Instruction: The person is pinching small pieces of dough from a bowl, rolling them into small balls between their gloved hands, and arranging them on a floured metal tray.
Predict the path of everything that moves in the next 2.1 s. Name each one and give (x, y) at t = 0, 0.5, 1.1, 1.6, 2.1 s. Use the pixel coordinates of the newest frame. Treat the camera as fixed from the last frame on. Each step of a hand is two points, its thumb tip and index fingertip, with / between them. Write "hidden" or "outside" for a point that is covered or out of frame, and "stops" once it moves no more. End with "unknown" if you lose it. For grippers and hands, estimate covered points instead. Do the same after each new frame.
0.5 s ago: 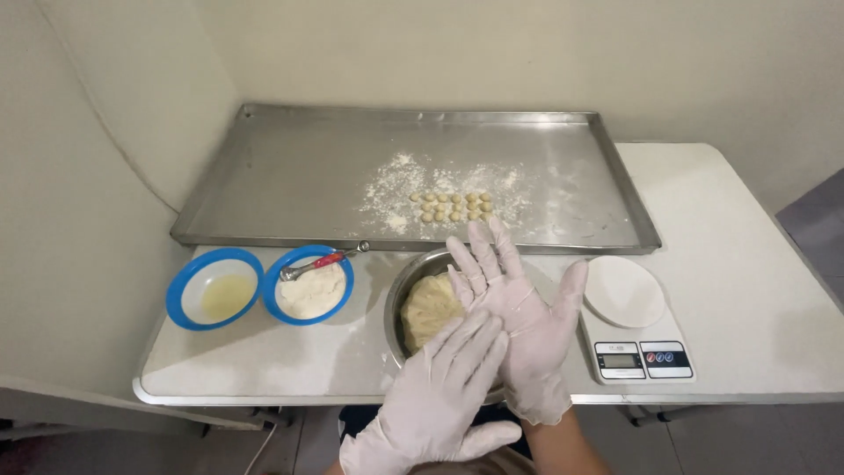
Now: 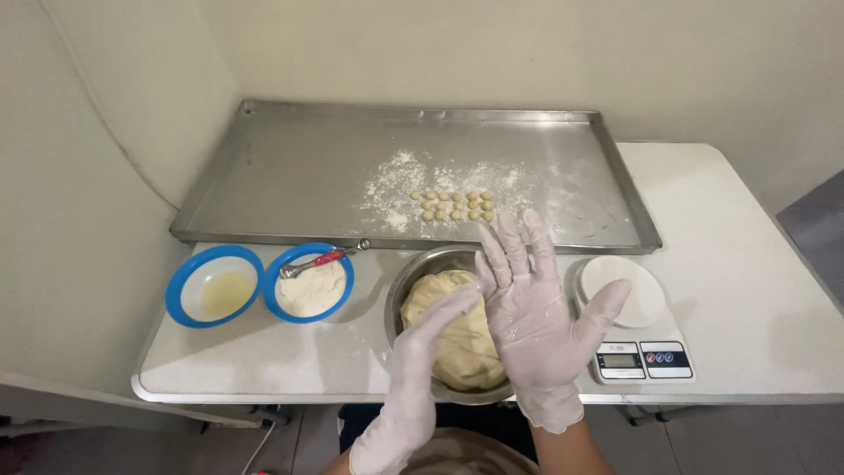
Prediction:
left hand: (422, 347)/(481, 297) (449, 288)/(481, 236) (436, 298)/(430, 248) (422, 283)/(433, 237) (342, 302)/(426, 231)
right hand: (626, 291)/(529, 214) (432, 285)/(483, 233) (583, 294)/(540, 231) (527, 261)/(527, 222) (533, 327)/(511, 231)

